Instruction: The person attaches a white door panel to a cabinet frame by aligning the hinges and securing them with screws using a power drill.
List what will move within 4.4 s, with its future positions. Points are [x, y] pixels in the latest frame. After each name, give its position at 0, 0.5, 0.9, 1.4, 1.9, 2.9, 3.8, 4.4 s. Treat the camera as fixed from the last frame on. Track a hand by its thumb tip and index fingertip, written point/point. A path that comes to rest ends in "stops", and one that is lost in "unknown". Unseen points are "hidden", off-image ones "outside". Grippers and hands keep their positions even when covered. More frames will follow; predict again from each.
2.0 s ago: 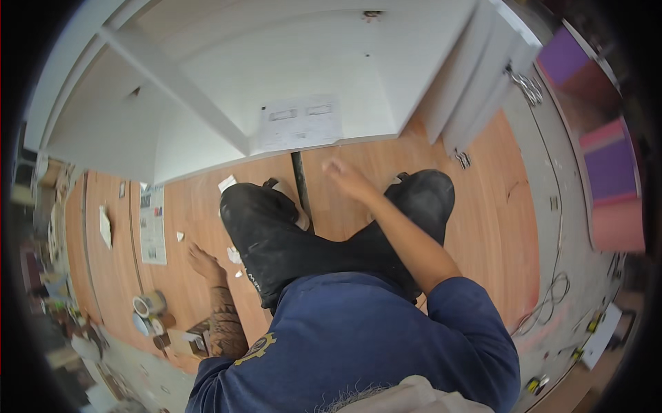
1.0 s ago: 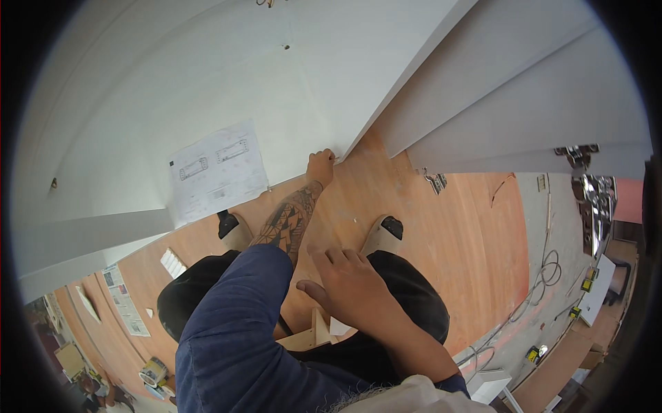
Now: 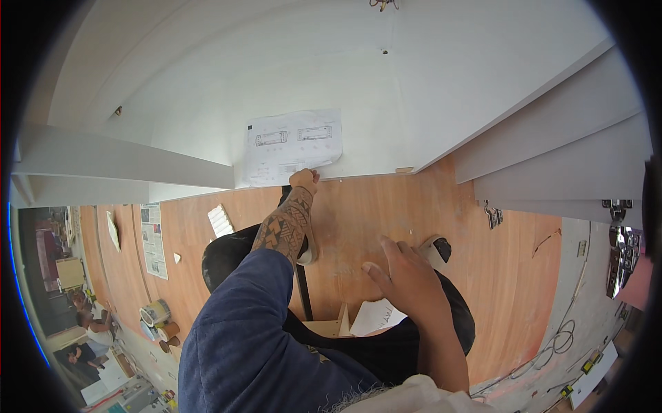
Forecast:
paper sheet with technical drawing: [293, 145] [337, 162] [333, 158] [331, 151] [330, 155] [335, 165] stops
left hand: [311, 170]/[311, 166] [354, 186]/[354, 188] [344, 172]/[347, 174] [326, 157]/[329, 157] [308, 164]/[317, 169] [290, 187]/[290, 189] [312, 184]/[311, 185] [333, 196]/[333, 195]
right hand: [370, 265]/[388, 240] [393, 264]/[412, 245] [391, 259]/[409, 243] [394, 253]/[411, 240] [394, 253]/[411, 240] [393, 274]/[410, 254] [392, 265]/[408, 249] [393, 253]/[409, 236]

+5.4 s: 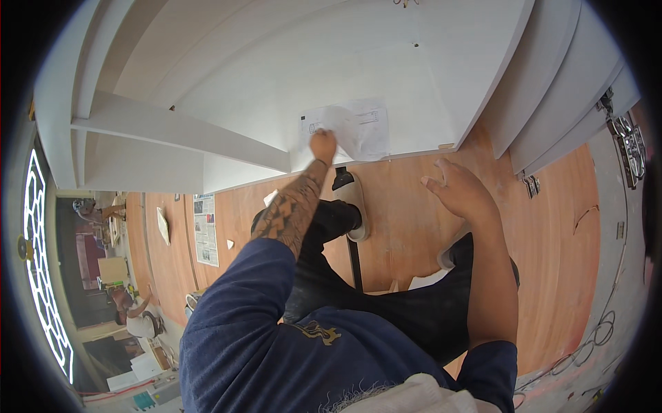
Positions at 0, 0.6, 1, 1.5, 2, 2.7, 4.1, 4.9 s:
white door panel with hinges: hidden hidden hidden hidden [606, 139] [606, 139] [613, 99] [635, 212]
left hand: [335, 131]/[333, 136] [297, 150]/[300, 148] [315, 129]/[293, 121] [386, 171]/[372, 148] [372, 174]/[369, 160] [277, 252]/[273, 247] [288, 279]/[285, 277] [238, 187]/[240, 177]
right hand: [429, 180]/[445, 164] [440, 184]/[454, 169] [421, 182]/[438, 166] [432, 181]/[448, 167] [436, 174]/[451, 158] [618, 219]/[615, 192] unknown

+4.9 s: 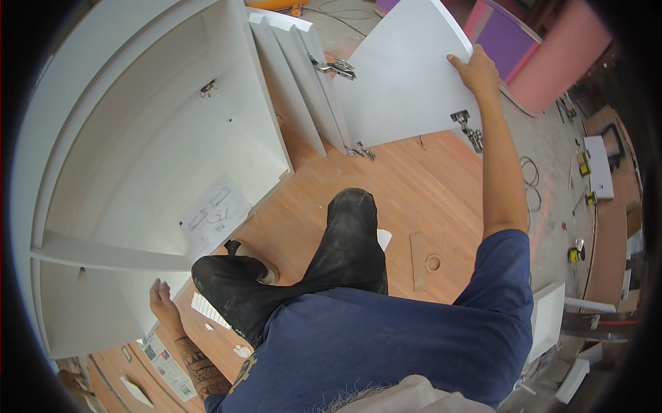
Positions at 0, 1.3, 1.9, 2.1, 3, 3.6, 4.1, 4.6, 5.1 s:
white door panel with hinges: [308, 88] [308, 88] [308, 88] [308, 88] [308, 88] [308, 88] [308, 88] [309, 91] [312, 67]
white door panel with hinges: [326, 88] [326, 88] [326, 88] [326, 88] [326, 88] [326, 88] [326, 88] [327, 93] [342, 72]
white door panel with hinges: [409, 83] [404, 84] [363, 56] [347, 52] [339, 65] [335, 81] [332, 86] [340, 98] [350, 76]
left hand: [164, 283]/[162, 277] [192, 245]/[193, 237] [201, 240]/[201, 233] [197, 251]/[196, 244] [185, 299]/[185, 293] [183, 284]/[183, 279] [186, 278]/[186, 272] [223, 121]/[225, 108] [272, 35]/[256, 17]
right hand: [450, 56]/[470, 53] [454, 60]/[475, 62] [379, 1]/outside outside outside [270, 12]/[267, 11] [272, 20]/[281, 12] [278, 25]/[281, 12] [307, 8]/outside

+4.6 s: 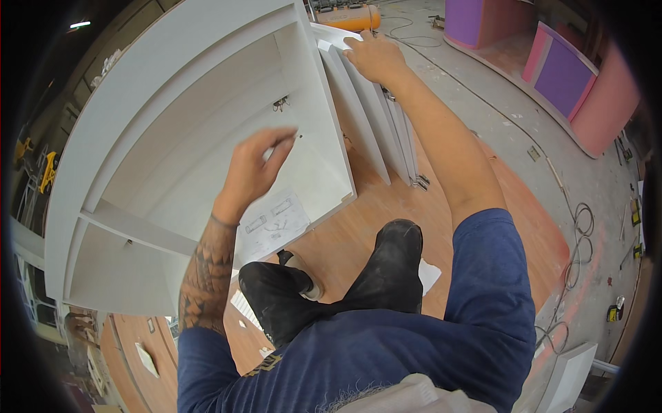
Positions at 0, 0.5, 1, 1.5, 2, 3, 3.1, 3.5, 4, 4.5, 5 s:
white door panel with hinges: [355, 119] [356, 117] [360, 114] [363, 113] [384, 110] [425, 175] [435, 179] [440, 201] [407, 218] [388, 215] [394, 188]
white door panel with hinges: [376, 119] [381, 96] [386, 93] [385, 73] [371, 44] [365, 76] [368, 77] [373, 97] [360, 117] hidden hidden
white door panel with hinges: [394, 124] [409, 104] [413, 106] [409, 102] [365, 27] hidden hidden hidden hidden hidden hidden
white door panel with hinges: [407, 129] [418, 107] [422, 108] [420, 104] [367, 20] hidden hidden hidden hidden hidden hidden
left hand: [290, 141]/[293, 129] [342, 60]/[325, 41] [366, 71]/[358, 56] [363, 54]/[358, 49] [441, 104]/[426, 107] [421, 87]/[414, 99] [430, 81]/[423, 95] [410, 75]/[410, 101] [304, 53]/[348, 80] [294, 55]/[339, 70] [263, 47]/[269, 42]
right hand: [348, 51]/[350, 37] [375, 35]/[375, 23] [384, 31]/[383, 20] [384, 31]/[384, 19] [380, 39]/[379, 25] [377, 41]/[373, 24] [375, 42]/[372, 25] [376, 46]/[368, 26] [369, 58]/[359, 33] [365, 67]/[361, 39] [449, 120]/[437, 90]

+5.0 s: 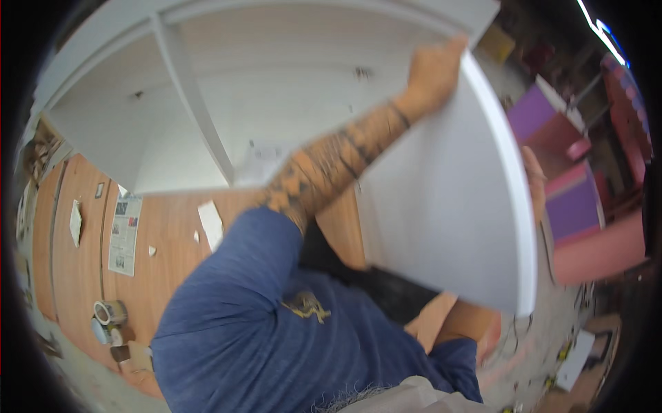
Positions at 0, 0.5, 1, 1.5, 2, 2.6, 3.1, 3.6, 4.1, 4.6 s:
white door panel with hinges: [445, 196] [472, 171] [465, 151] [461, 147] [456, 145] [455, 144] [455, 140] [455, 140] [454, 138] [454, 128]
left hand: [459, 52]/[456, 50] outside [434, 2]/[437, 25] [439, 22]/[443, 49] [438, 25]/[442, 49] [439, 24]/[443, 48] [444, 26]/[443, 48] [440, 23]/[439, 42] stops
right hand: [520, 177]/[517, 158] [492, 216]/[509, 209] [488, 194]/[505, 191] [485, 192]/[502, 188] [481, 187]/[497, 184] [478, 182]/[496, 179] [482, 175]/[497, 172] [481, 175]/[496, 173] [480, 174]/[495, 172] [500, 154]/[527, 153]

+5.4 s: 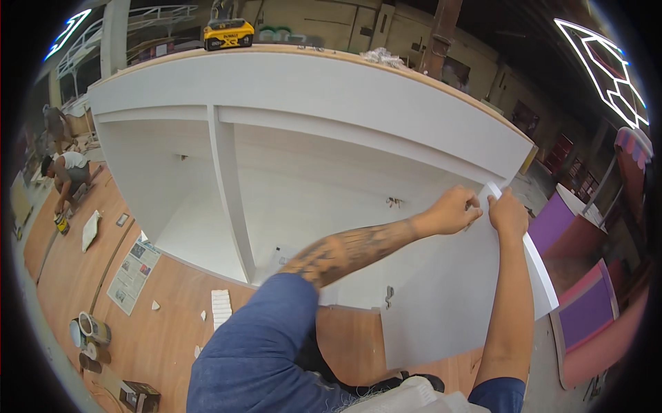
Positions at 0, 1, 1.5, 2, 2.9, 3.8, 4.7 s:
white door panel with hinges: [455, 284] [445, 269] hidden hidden [457, 290] [456, 281] [467, 289]
yellow and black cordless drill: [228, 29] [106, 85] [207, 343] [234, 336] [238, 357] [246, 355] [246, 355]
left hand: [474, 201]/[468, 193] [119, 10]/[116, 15] [207, 336]/[201, 329] [212, 323]/[231, 326] [242, 337]/[237, 333] [311, 35]/[304, 32] [198, 254]/[201, 253]
right hand: [490, 194]/[505, 192] [504, 192]/[512, 183] unknown

